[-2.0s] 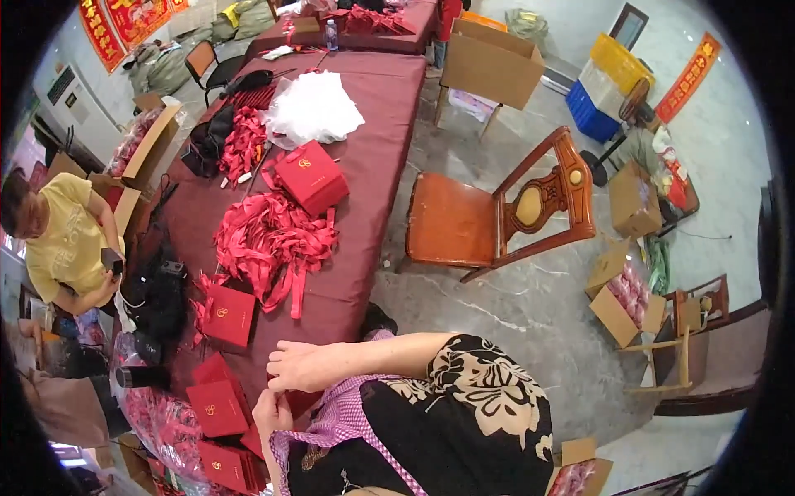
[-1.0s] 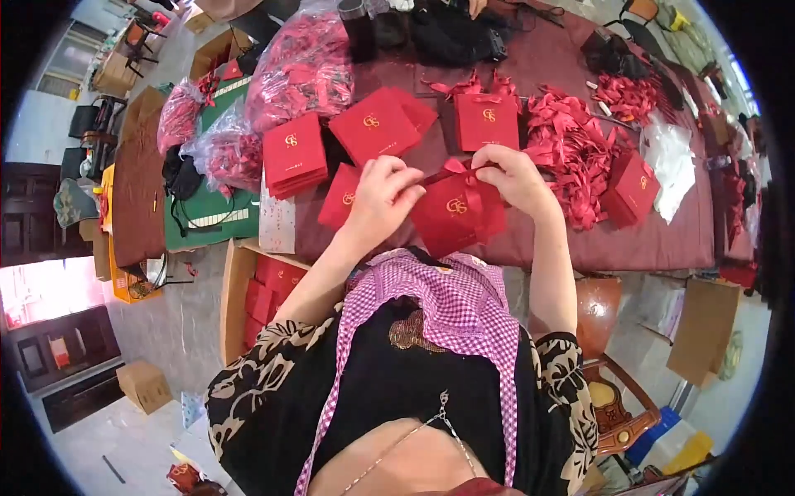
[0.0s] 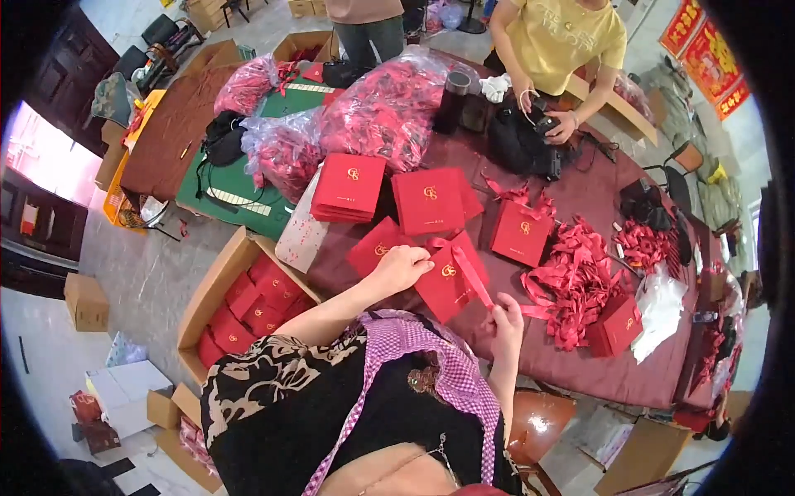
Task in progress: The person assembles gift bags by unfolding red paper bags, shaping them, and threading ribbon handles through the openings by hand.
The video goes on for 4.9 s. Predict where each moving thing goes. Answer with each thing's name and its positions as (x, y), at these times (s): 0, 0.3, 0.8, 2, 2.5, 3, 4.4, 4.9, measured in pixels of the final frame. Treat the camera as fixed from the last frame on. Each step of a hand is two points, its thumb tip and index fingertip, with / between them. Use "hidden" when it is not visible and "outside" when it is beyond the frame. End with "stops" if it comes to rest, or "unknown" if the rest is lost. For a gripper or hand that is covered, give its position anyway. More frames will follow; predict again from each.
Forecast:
red paper gift bag with gold logo: (452, 277) (452, 276) (446, 281) (442, 283) (440, 286) (436, 257) (444, 271) (439, 273)
red satin ribbon: (472, 277) (481, 274) (463, 275) (449, 288) (451, 290) (417, 255) (458, 271) (462, 269)
left hand: (432, 265)/(426, 261) (431, 267)/(423, 264) (429, 281)/(424, 275) (421, 283)/(422, 277) (419, 287)/(421, 284) (415, 297)/(417, 290) (421, 273)/(422, 267) (415, 271)/(417, 264)
right hand: (495, 308)/(499, 296) (517, 313)/(515, 301) (493, 298)/(488, 291) (478, 78)/(491, 46) (449, 148)/(405, 133) (505, 478)/outside (459, 297)/(477, 278) (488, 297)/(490, 284)

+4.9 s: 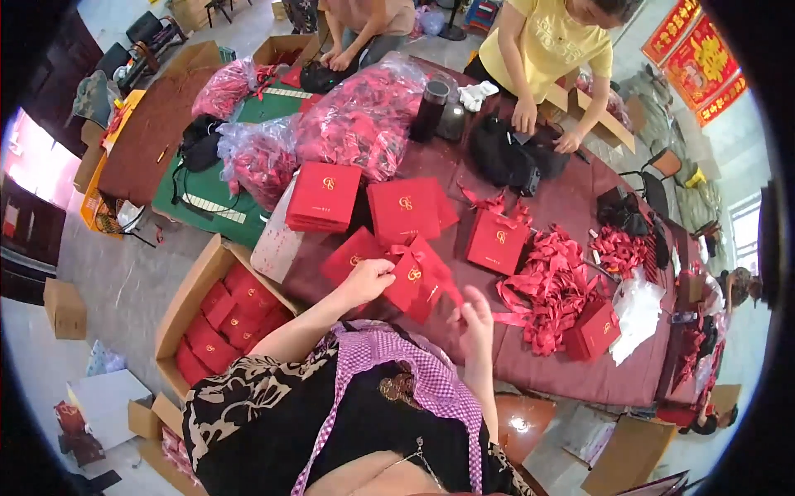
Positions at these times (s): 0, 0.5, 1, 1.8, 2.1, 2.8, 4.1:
red paper gift bag with gold logo: (416, 279) (438, 272) (443, 284) (456, 274) (457, 276) (449, 278) (431, 309)
red satin ribbon: (440, 275) (458, 267) (468, 274) (454, 270) (456, 274) (449, 278) (415, 250)
left hand: (392, 277)/(394, 270) (402, 270)/(414, 264) (403, 277)/(418, 267) (417, 287)/(426, 271) (417, 287)/(429, 274) (417, 296)/(428, 287) (396, 222)/(401, 224)
right hand: (465, 303)/(467, 289) (496, 311)/(486, 296) (515, 313)/(514, 296) (431, 297)/(439, 295) (431, 297)/(438, 296) (428, 301)/(432, 302) (458, 303)/(457, 300)

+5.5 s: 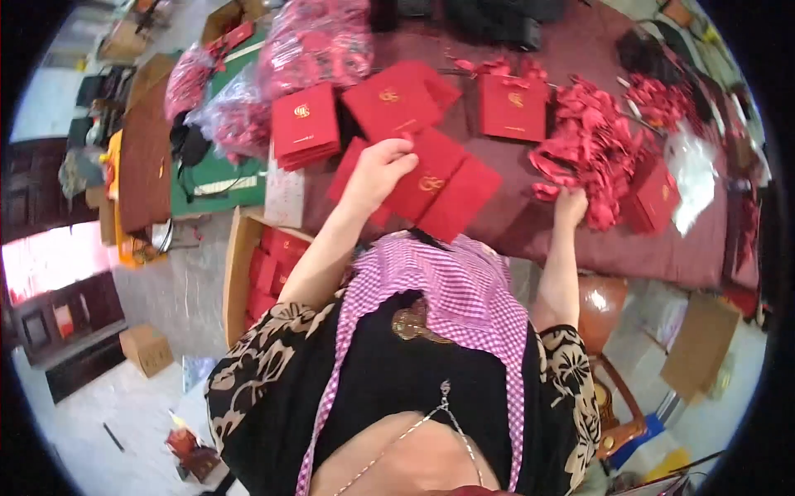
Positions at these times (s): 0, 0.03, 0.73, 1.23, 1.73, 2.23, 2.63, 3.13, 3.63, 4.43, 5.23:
red paper gift bag with gold logo: (442, 185) (445, 185) (434, 183) (435, 183) (426, 215) (443, 215) (436, 221) (441, 222) (465, 216) (481, 181) (447, 222)
red satin ribbon: (549, 191) (551, 192) (475, 201) (455, 216) (444, 175) (465, 177) (462, 179) (475, 183) (504, 195) (483, 192) (444, 196)
left hand: (411, 159)/(411, 148) (412, 158)/(412, 147) (416, 163)/(415, 150) (422, 165)/(421, 151) (414, 172)/(418, 159) (432, 171)/(439, 157) (432, 172)/(438, 159) (441, 173)/(448, 162) (459, 174)/(470, 164) (446, 181)/(454, 176) (432, 207)/(437, 203)
right hand: (562, 186)/(569, 192) (562, 186)/(569, 191) (473, 176)/(471, 169) (452, 169)/(458, 163) (435, 181)/(445, 179) (453, 175)/(461, 173) (448, 182)/(455, 180) (453, 189)/(464, 191) (487, 195)/(495, 192) (457, 201)/(465, 198) (463, 219)/(460, 211)

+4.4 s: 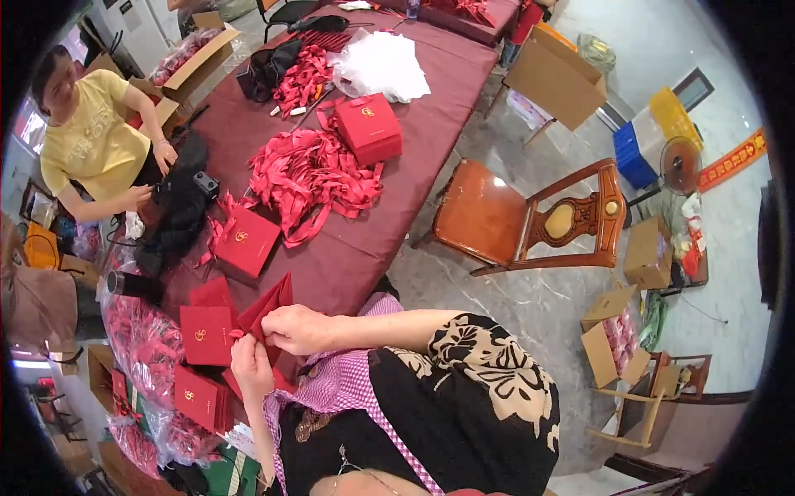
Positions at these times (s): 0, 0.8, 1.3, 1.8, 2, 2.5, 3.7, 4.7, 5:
red paper gift bag with gold logo: (266, 317) (284, 359) (261, 368) (270, 353) (253, 343) (249, 347) (262, 337) (252, 324) (256, 316)
red satin ribbon: (257, 332) (263, 352) (238, 359) (242, 348) (249, 332) (255, 323) (243, 328) (246, 336) (247, 325)
left hand: (257, 343)/(256, 336) (273, 362)/(272, 357) (208, 379)/(202, 374) (266, 367)/(255, 366) (247, 364)/(245, 367) (241, 366)/(241, 367) (254, 362)/(252, 350) (255, 359)/(248, 350) (257, 353)/(251, 344)
right hand: (272, 344)/(273, 336) (283, 348)/(276, 348) (269, 338)/(265, 337) (254, 326)/(247, 325) (232, 306)/(219, 305) (279, 316)/(261, 289) (268, 317)/(261, 318) (266, 353)/(264, 350) (269, 351)/(266, 345)

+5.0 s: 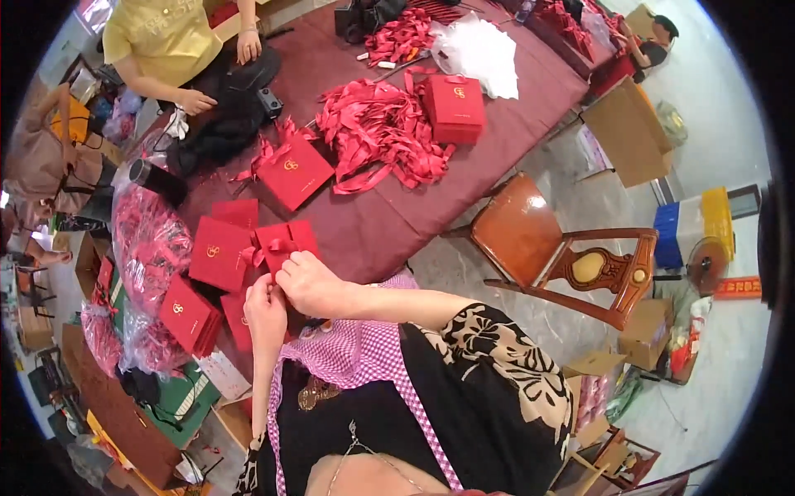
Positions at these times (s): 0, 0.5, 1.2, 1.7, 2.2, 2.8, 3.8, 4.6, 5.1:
red paper gift bag with gold logo: (287, 250) (288, 253) (293, 256) (299, 258) (305, 260) (307, 258) (289, 286) (289, 285) (294, 277)
red satin ribbon: (275, 257) (278, 260) (288, 265) (284, 270) (291, 271) (280, 265) (252, 256) (256, 259) (255, 272)
left hand: (274, 288)/(270, 277) (282, 292)/(278, 281) (281, 291)/(283, 283) (279, 292)/(278, 287) (286, 295)/(286, 286) (290, 294)/(290, 291) (255, 283)/(257, 270) (286, 284)/(297, 274) (301, 285)/(298, 274)
right hand: (289, 291)/(288, 284) (292, 293)/(293, 285) (298, 292)/(298, 286) (297, 298)/(298, 288) (301, 296)/(305, 291) (303, 291)/(298, 282) (302, 259)/(299, 257) (297, 257)/(291, 254) (282, 258)/(280, 252)

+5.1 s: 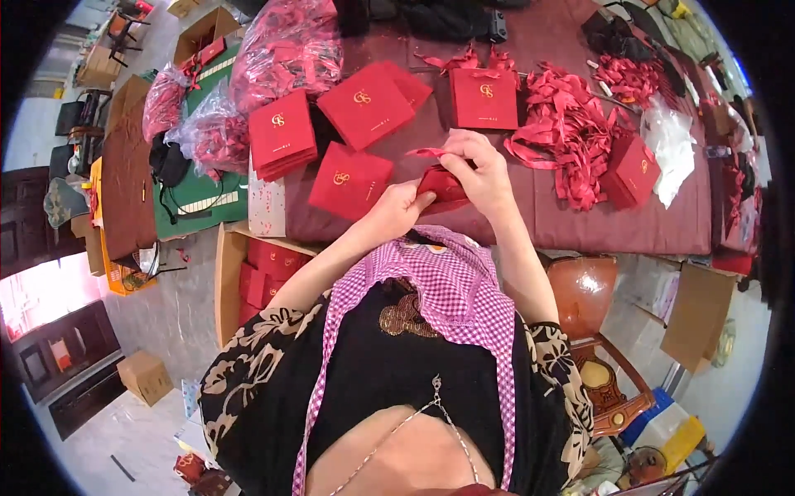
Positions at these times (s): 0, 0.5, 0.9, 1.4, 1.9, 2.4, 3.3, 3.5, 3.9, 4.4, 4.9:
red paper gift bag with gold logo: (443, 186) (426, 179) (461, 158) (456, 157) (489, 112) (484, 104) stops
red satin ribbon: (429, 154) (421, 143) (429, 138) (429, 132) (487, 78) (487, 78) (485, 78) stops
red satin ribbon: hidden hidden hidden hidden hidden hidden hidden hidden (518, 160) (462, 187) (473, 190)
left hand: (434, 196)/(436, 184) (409, 161)/(422, 160) (410, 150)/(406, 140) (404, 149)/(416, 157) (457, 79)/(449, 86) (482, 113)/(471, 74) (478, 139)/(476, 105) (477, 139)/(475, 107) (487, 143)/(484, 112) (333, 191)/(329, 186) (341, 166)/(327, 162)
right hand: (445, 160)/(447, 154) (452, 220)/(446, 168) (486, 173)/(480, 159) (483, 176)/(481, 160) (515, 113)/(515, 107) (502, 112)/(511, 106) (502, 118)/(512, 98) (507, 122)/(515, 106) (523, 173)/(525, 167) (475, 204)/(473, 196) (493, 195)/(485, 187)

